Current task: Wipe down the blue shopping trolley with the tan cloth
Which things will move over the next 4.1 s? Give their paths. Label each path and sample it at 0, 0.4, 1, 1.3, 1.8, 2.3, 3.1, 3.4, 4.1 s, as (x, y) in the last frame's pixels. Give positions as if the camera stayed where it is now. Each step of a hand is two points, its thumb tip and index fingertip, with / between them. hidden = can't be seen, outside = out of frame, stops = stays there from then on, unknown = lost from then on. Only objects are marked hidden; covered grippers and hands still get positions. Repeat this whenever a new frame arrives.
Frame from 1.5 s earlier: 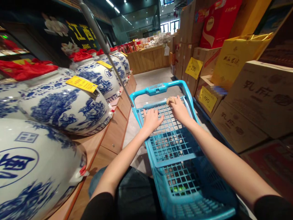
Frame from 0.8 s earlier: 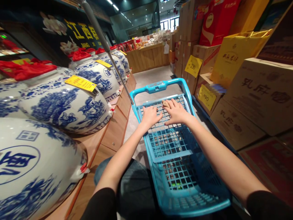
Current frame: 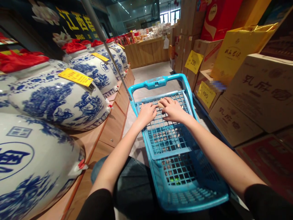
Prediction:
tan cloth: (161, 105) (161, 104) (159, 103) (159, 106) (156, 103) (167, 90) (152, 99) (161, 93) (158, 92)
left hand: (155, 110)/(157, 107) (159, 117)/(157, 115) (157, 112)/(156, 114) (155, 116)/(154, 118) (153, 119)/(155, 117) (157, 117)/(160, 116) (158, 118)/(159, 118) (157, 117)/(159, 117) (156, 116)/(158, 115)
right hand: (164, 117)/(163, 115) (164, 117)/(162, 116) (162, 115)/(161, 113) (161, 118)/(159, 115) (161, 109)/(157, 112) (169, 97)/(164, 96) (159, 104)/(149, 102) (163, 101)/(155, 98) (162, 100)/(154, 98)

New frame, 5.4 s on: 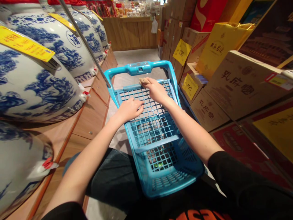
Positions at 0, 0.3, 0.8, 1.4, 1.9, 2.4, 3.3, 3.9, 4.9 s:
tan cloth: (144, 81) (134, 87) (150, 78) (151, 79) (140, 84) (124, 89) (130, 86) (132, 87) (140, 80)
right hand: (148, 91)/(138, 87) (143, 93)/(133, 89) (152, 88)/(143, 85) (151, 89)/(143, 85) (147, 91)/(138, 88) (132, 93)/(122, 93) (137, 92)/(127, 92) (139, 92)/(129, 91) (146, 86)/(136, 84)

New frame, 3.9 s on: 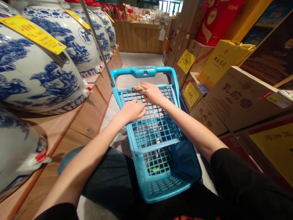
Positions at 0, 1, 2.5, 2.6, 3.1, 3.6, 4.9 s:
tan cloth: (138, 89) (146, 83) (171, 84) (169, 86) (177, 82) (176, 82) (172, 85)
blue shopping trolley: (154, 134) (158, 132) (162, 119) (162, 120) (165, 119) stops
left hand: (144, 109)/(141, 109) (146, 104)/(147, 105) (151, 97)/(150, 99) (152, 96)/(151, 99) (155, 95)/(154, 97) stops
right hand: (143, 94)/(134, 92) (151, 90)/(141, 86) (173, 91)/(164, 87) (174, 92)/(165, 88) (178, 90)/(171, 84) (177, 90)/(169, 85) (175, 93)/(165, 87)

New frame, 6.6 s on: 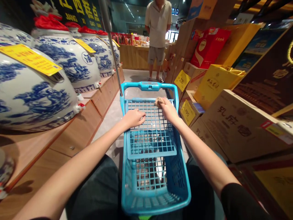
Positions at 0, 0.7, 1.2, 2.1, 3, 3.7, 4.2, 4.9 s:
tan cloth: (159, 101) (151, 106) (137, 101) (157, 100) (161, 102) (163, 102) (164, 102) (164, 107)
right hand: (161, 108)/(154, 101) (154, 113)/(143, 111) (141, 107)/(131, 105) (163, 106)/(153, 100) (167, 111)/(158, 104) (166, 112)/(156, 103) (167, 110)/(160, 102) (166, 113)/(158, 110)

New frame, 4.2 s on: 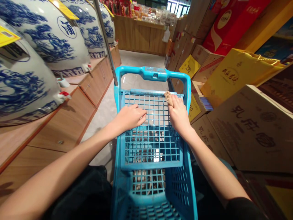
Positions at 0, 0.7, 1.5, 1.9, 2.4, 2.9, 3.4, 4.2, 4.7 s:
tan cloth: (168, 98) (169, 104) (167, 96) (166, 96) (165, 96) (170, 94) (170, 95) stops
right hand: (171, 108)/(163, 97) (171, 113)/(161, 108) (170, 108)/(158, 98) (170, 107)/(158, 97) (170, 107)/(159, 98) (172, 106)/(162, 96) (171, 108)/(160, 100) (172, 107)/(162, 97) (174, 107)/(165, 99)

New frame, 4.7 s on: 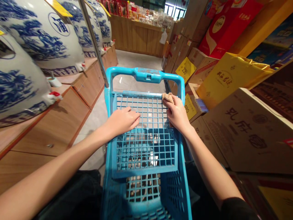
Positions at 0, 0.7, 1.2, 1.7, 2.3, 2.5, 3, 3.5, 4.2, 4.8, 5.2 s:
tan cloth: (167, 98) (162, 101) (163, 100) (165, 95) (161, 95) (160, 95) (167, 96) (169, 95) (163, 94) (164, 94) (168, 93)
right hand: (170, 110)/(161, 101) (165, 111)/(156, 100) (166, 108)/(157, 100) (167, 107)/(157, 99) (165, 105)/(153, 102) (166, 104)/(155, 102) (168, 102)/(161, 104) (168, 101)/(161, 100) (167, 102)/(157, 99) (167, 101)/(157, 99) (169, 99)/(160, 100)

